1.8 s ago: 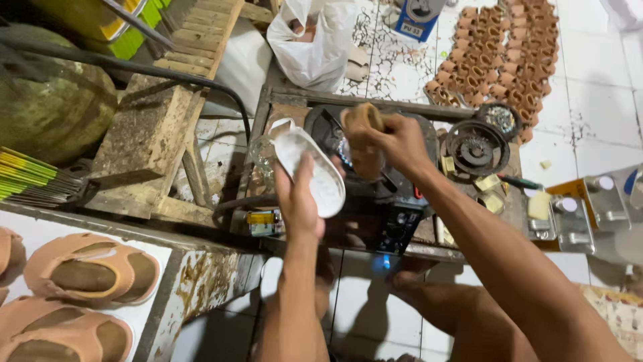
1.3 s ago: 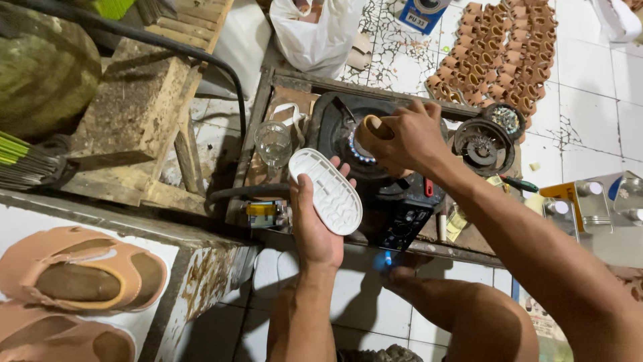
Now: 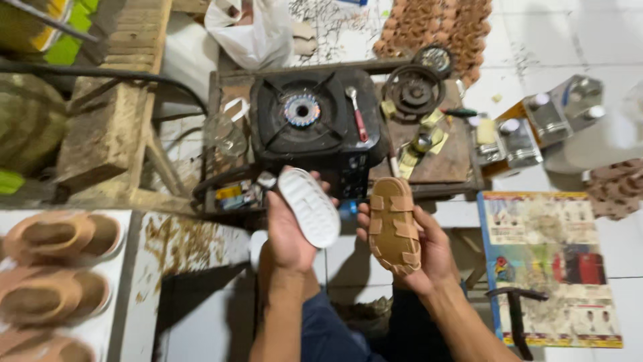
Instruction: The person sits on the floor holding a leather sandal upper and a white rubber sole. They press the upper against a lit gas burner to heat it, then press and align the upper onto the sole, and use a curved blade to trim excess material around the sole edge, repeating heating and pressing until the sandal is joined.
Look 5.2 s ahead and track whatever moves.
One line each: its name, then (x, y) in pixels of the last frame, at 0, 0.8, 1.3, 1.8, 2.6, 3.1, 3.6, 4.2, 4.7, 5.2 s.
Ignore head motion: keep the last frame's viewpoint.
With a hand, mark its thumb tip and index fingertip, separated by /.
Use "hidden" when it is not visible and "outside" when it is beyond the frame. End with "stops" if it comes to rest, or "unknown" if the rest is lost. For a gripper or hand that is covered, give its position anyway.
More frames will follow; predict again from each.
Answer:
tan sandal upper on a shoe last: (394, 225) (377, 277) (374, 280) (384, 340) (385, 351) (386, 354) (387, 350) (392, 350) outside outside
white rubber sole: (308, 207) (350, 262) (350, 254) (359, 300) (356, 315) (357, 319) (358, 316) (363, 322) (409, 331) outside
left hand: (266, 195)/(293, 167) (333, 269)/(341, 231) (334, 270)/(344, 236) (333, 331)/(351, 283) (335, 345)/(355, 300) (339, 349)/(357, 312) (340, 343)/(359, 310) (355, 358)/(365, 317) outside/(394, 328) outside/(407, 359)
right hand: (420, 206)/(379, 199) (368, 310)/(390, 247) (364, 312)/(388, 253) outside/(405, 316) outside/(400, 317) outside/(400, 316) outside/(398, 312) outside/(400, 315) outside/(421, 349) outside

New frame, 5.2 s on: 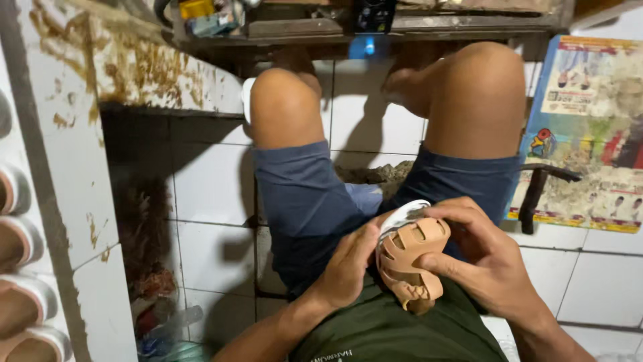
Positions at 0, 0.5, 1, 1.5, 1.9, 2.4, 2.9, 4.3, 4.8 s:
tan sandal upper on a shoe last: (412, 261) (402, 262) (401, 260) (380, 161) (407, 61) (403, 69) (386, 194) (387, 176) (385, 177)
white rubber sole: (400, 215) (395, 218) (388, 228) (408, 147) (409, 86) (402, 95) (415, 163) (413, 162) (413, 168)
dark metal cobbler's hammer: (537, 184) (537, 184) (537, 184) (537, 184) (537, 184) (537, 184) (537, 184) (560, 162) (502, 142)
left hand: (374, 224)/(406, 213) (363, 231)/(388, 224) (388, 271)/(391, 239) (372, 151)/(359, 90) (405, 109)/(411, 41) (418, 92)/(394, 40) (363, 175)/(381, 119) (370, 151)/(385, 117) (375, 158)/(392, 126)
right hand: (427, 267)/(429, 221) (412, 262)/(427, 221) (404, 264)/(429, 214) (380, 222)/(401, 156) (426, 106)/(455, 56) (436, 129)/(414, 118) (426, 214)/(433, 151) (535, 142)/(503, 126) (441, 172)/(421, 159)

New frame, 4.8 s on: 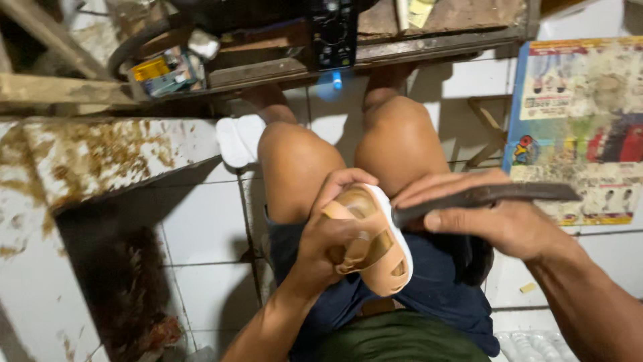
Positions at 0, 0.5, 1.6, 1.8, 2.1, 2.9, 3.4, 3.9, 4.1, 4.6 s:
tan sandal upper on a shoe last: (368, 241) (367, 239) (414, 317) (407, 335) (390, 261) (377, 267) (376, 254) (377, 248) (373, 243) (367, 239)
white rubber sole: (395, 229) (392, 226) (425, 272) (438, 320) (404, 242) (408, 256) (406, 238) (406, 232) (401, 221) (395, 213)
dark metal cobbler's hammer: (482, 199) (494, 244) (537, 264) (510, 261) (497, 213) (499, 246) (503, 287) (503, 306) (495, 301) (496, 267)
left hand: (354, 226)/(368, 181) (344, 219)/(362, 174) (360, 243)/(405, 240) (424, 355)/(436, 299) (412, 291)/(397, 240) (380, 234)/(388, 224) (379, 225)/(381, 209) (368, 215)/(378, 205) (378, 221)/(376, 199) (374, 215)/(372, 194)
right hand: (425, 228)/(403, 212) (443, 260)/(418, 242) (526, 267)/(462, 247) (497, 268)/(445, 259) (475, 237)/(435, 233) (451, 262)/(423, 240) (447, 288)/(426, 262) (444, 289)/(431, 263) (434, 284)/(420, 258) (436, 266)/(418, 242)

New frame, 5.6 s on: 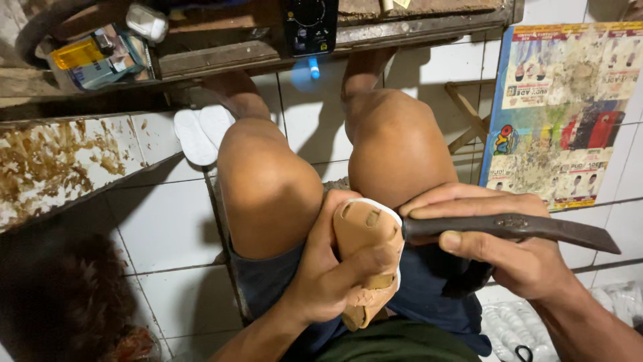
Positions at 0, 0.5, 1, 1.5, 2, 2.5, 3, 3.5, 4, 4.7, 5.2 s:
tan sandal upper on a shoe last: (369, 259) (384, 252) (398, 259) (374, 286) (338, 200) (324, 199) (327, 213) (348, 219) (364, 261) (362, 257) (362, 252)
white rubber sole: (396, 226) (388, 224) (401, 235) (363, 224) (375, 174) (358, 169) (356, 182) (381, 187) (392, 239) (391, 229) (386, 219)
dark metal cobbler's hammer: (504, 227) (520, 205) (520, 173) (556, 192) (495, 288) (500, 273) (499, 254) (507, 230) (512, 253) (502, 241) (498, 250)
left hand: (388, 257)/(373, 215) (413, 271)/(385, 232) (425, 277)/(401, 237) (336, 336)/(277, 188) (325, 181)/(322, 161) (338, 197)/(256, 154) (363, 214)/(272, 160) (386, 231)/(312, 167) (341, 249)/(348, 180) (361, 252)/(371, 192) (364, 249)/(363, 190)
right hand: (451, 246)/(421, 220) (462, 243)/(425, 219) (459, 237)/(423, 225) (514, 197)/(462, 188) (460, 267)/(424, 220) (441, 258)/(415, 232) (433, 264)/(407, 240) (454, 236)/(423, 219) (465, 267)/(426, 244) (431, 258)/(404, 236) (432, 262)/(411, 239)

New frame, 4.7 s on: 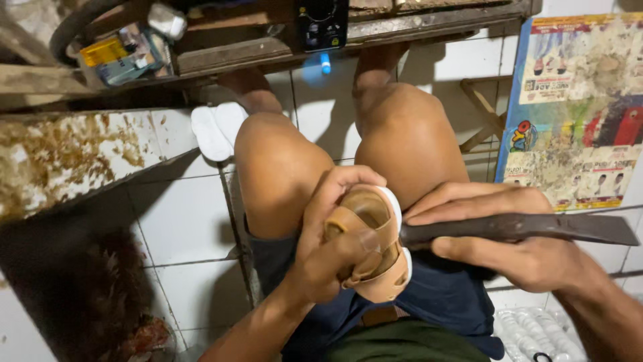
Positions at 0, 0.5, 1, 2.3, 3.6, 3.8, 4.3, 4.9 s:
tan sandal upper on a shoe last: (368, 243) (368, 240) (367, 236) (450, 278) (429, 326) (442, 311) (468, 114) (469, 181)
white rubber sole: (397, 216) (392, 207) (391, 201) (455, 235) (429, 272) (439, 262) (463, 195) (473, 220)
dark metal cobbler's hammer: (510, 228) (508, 240) (513, 209) (542, 173) stops
left hand: (366, 238)/(378, 181) (370, 235)/(371, 179) (394, 251)/(385, 188) (482, 337)/(477, 228) outside/(420, 215) outside/(387, 194) (490, 206)/(485, 131) (482, 252)/(476, 177)
right hand: (438, 247)/(411, 224) (440, 253)/(419, 229) (435, 236)/(409, 222) (445, 350)/(459, 199) (470, 263)/(399, 247) outside/(449, 247) (517, 239)/(610, 132) (482, 225)/(472, 163)

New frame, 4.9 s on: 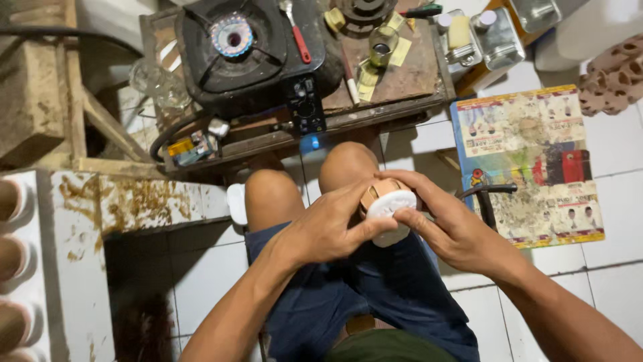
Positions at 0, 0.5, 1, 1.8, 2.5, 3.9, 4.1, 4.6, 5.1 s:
tan sandal upper on a shoe last: (382, 189) (360, 294) (329, 250) (370, 268) (369, 278) (406, 221) (474, 146) (497, 142) (462, 147)
white rubber sole: (391, 214) (394, 293) (349, 220) (364, 233) (367, 242) (374, 199) (457, 147) (480, 139) (468, 115)
left hand: (392, 228)/(389, 188) (306, 304)/(373, 216) (326, 281)/(314, 213) (374, 277)/(339, 233) (372, 274)/(365, 262) (334, 220)/(344, 186) (310, 224)/(321, 201) (313, 236)/(321, 219) (359, 191)/(364, 179)
right hand: (399, 218)/(385, 180) (393, 250)/(370, 217) (375, 258)/(356, 223) (401, 328)/(384, 241) (402, 335)/(383, 252) (437, 235)/(413, 215) (500, 137)/(482, 136) (505, 139)/(536, 124) (480, 142)/(451, 134)

